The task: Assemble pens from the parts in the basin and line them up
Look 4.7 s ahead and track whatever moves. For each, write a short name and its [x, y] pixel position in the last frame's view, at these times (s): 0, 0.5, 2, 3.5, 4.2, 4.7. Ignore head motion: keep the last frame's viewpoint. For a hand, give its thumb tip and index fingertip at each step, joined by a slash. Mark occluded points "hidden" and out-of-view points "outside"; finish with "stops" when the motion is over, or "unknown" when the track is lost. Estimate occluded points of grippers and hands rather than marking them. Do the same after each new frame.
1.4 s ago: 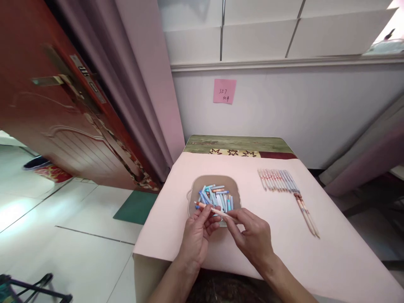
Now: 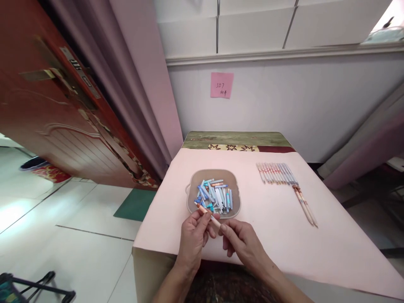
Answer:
peach pen with red top: [212, 219] [229, 210] [232, 217] [247, 217] [301, 198] [297, 195]
left hand: [212, 212]/[213, 213] [209, 191]/[208, 191] [220, 192]/[220, 192] [236, 204]/[229, 196] [226, 215]/[221, 215] [201, 201]/[197, 199]
right hand: [222, 225]/[222, 239] [233, 220]/[229, 224] [237, 227]/[233, 230] [253, 226]/[250, 227] [303, 202]/[303, 205] [301, 200]/[301, 203]

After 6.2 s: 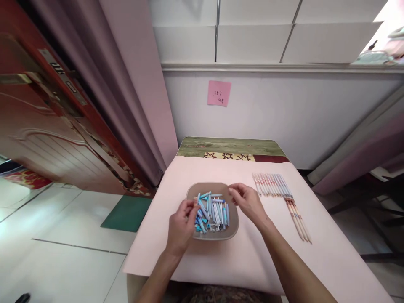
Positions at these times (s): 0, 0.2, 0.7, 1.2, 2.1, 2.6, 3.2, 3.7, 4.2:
short orange pen barrel: [196, 203] [185, 204] [185, 205] [191, 206] stops
left hand: [200, 209]/[199, 205] [188, 204]/[190, 205] [189, 207]/[187, 204] [194, 208]/[193, 207] [199, 214]/[197, 214] [198, 213]/[197, 213] [196, 212]/[194, 211] stops
right hand: [229, 191]/[227, 192] [234, 191]/[232, 191] [222, 197]/[220, 201] [225, 192]/[228, 193] [223, 227]/[223, 207] [229, 205]/[228, 205] [223, 215]/[221, 217] [220, 215]/[217, 217] [216, 214]/[214, 212]

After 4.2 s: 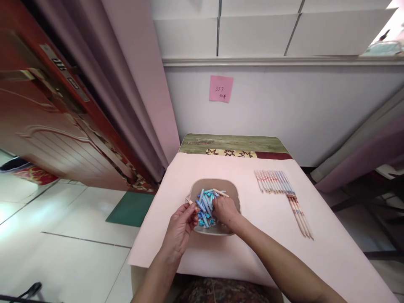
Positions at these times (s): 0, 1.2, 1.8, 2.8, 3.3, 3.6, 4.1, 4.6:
short orange pen barrel: [193, 205] [219, 197] [221, 200] [220, 204] [221, 199] [212, 199] [212, 204] [210, 206]
left hand: [197, 205]/[195, 206] [214, 195]/[217, 193] [225, 206]/[223, 198] [220, 214]/[217, 206] [218, 208]/[216, 200] [207, 200]/[207, 195] [205, 212]/[207, 207] [202, 211]/[205, 207]
right hand: [217, 210]/[216, 208] [231, 197]/[230, 197] [237, 194]/[239, 188] [235, 200]/[227, 193] [224, 198]/[224, 197] [217, 204]/[216, 201] [217, 208]/[216, 205] [213, 209]/[213, 208]

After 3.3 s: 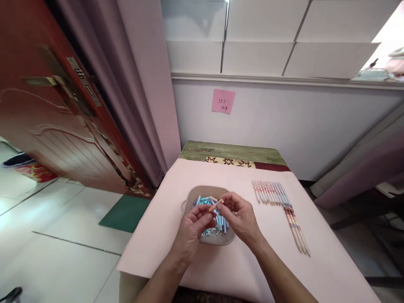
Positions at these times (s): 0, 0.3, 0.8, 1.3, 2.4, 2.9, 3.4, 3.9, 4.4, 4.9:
short orange pen barrel: [216, 206] [207, 206] [207, 211] [205, 213] [198, 225] [205, 220] [204, 223] [208, 223] [217, 215] [214, 216]
left hand: [213, 214]/[211, 207] [202, 206]/[203, 201] [200, 218]/[202, 214] [197, 218]/[201, 214] [195, 217]/[197, 217] [200, 222]/[199, 218] [207, 227]/[202, 221] [207, 226]/[210, 220] [205, 223]/[209, 219] [208, 226]/[209, 221]
right hand: [218, 205]/[219, 204] [212, 210]/[211, 208] [212, 215]/[211, 212] [208, 216]/[208, 214] [201, 231]/[200, 225] [209, 227]/[212, 215] [211, 220]/[209, 221] [206, 228]/[205, 220] [213, 218]/[213, 216] [214, 215]/[216, 219]

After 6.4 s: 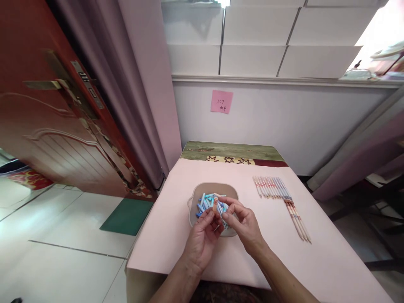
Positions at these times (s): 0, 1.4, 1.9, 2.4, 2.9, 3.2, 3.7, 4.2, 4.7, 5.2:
short orange pen barrel: [215, 206] [207, 204] [197, 218] [195, 219] [198, 218] [205, 218] [212, 230] [202, 226] stops
cream tapered pen barrel: [220, 196] [220, 196] [220, 196] [220, 196] [221, 196] [221, 195] [227, 213] [247, 219] [246, 223] [246, 222]
left hand: [214, 212]/[214, 208] [205, 211]/[207, 203] [194, 222]/[194, 212] [192, 221]/[193, 217] [195, 222]/[197, 217] [198, 222]/[199, 217] [210, 223]/[211, 222] [200, 223]/[199, 223] stops
right hand: [223, 213]/[225, 220] [239, 194]/[237, 185] [230, 197]/[229, 198] [223, 195]/[223, 197] [220, 209]/[221, 205] [223, 200]/[224, 201] [216, 225]/[220, 229] [252, 210]/[240, 212] [245, 223]/[241, 219] [246, 223]/[241, 218]

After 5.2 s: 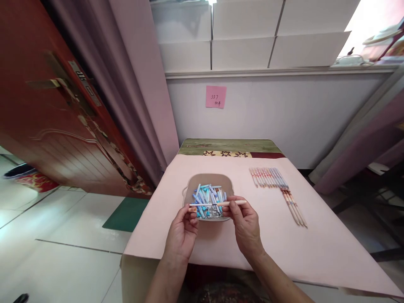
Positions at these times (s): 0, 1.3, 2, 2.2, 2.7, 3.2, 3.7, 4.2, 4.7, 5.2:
short orange pen barrel: [193, 210] [201, 205] [203, 202] [204, 200] [211, 200] [208, 202] [205, 203] [205, 204] [206, 205] [209, 210]
cream tapered pen barrel: [233, 203] [222, 212] [222, 208] [223, 208] [228, 207] [230, 211] [225, 214] [225, 216] [222, 218] [224, 224]
left hand: [190, 207]/[188, 206] [200, 200]/[200, 201] [206, 199]/[204, 200] [209, 198]/[206, 198] [216, 198]/[214, 198] [218, 202]/[212, 199] [213, 204]/[210, 200] [213, 204]/[209, 200] [215, 209]/[211, 204] [214, 210]/[211, 204]
right hand: [232, 202]/[229, 200] [227, 217]/[225, 213] [230, 215]/[227, 210] [230, 215]/[227, 209] [233, 212]/[229, 212] [230, 214]/[230, 207] [227, 216]/[229, 214] [225, 219]/[228, 219] [226, 224]/[226, 228] [226, 231]/[226, 231]

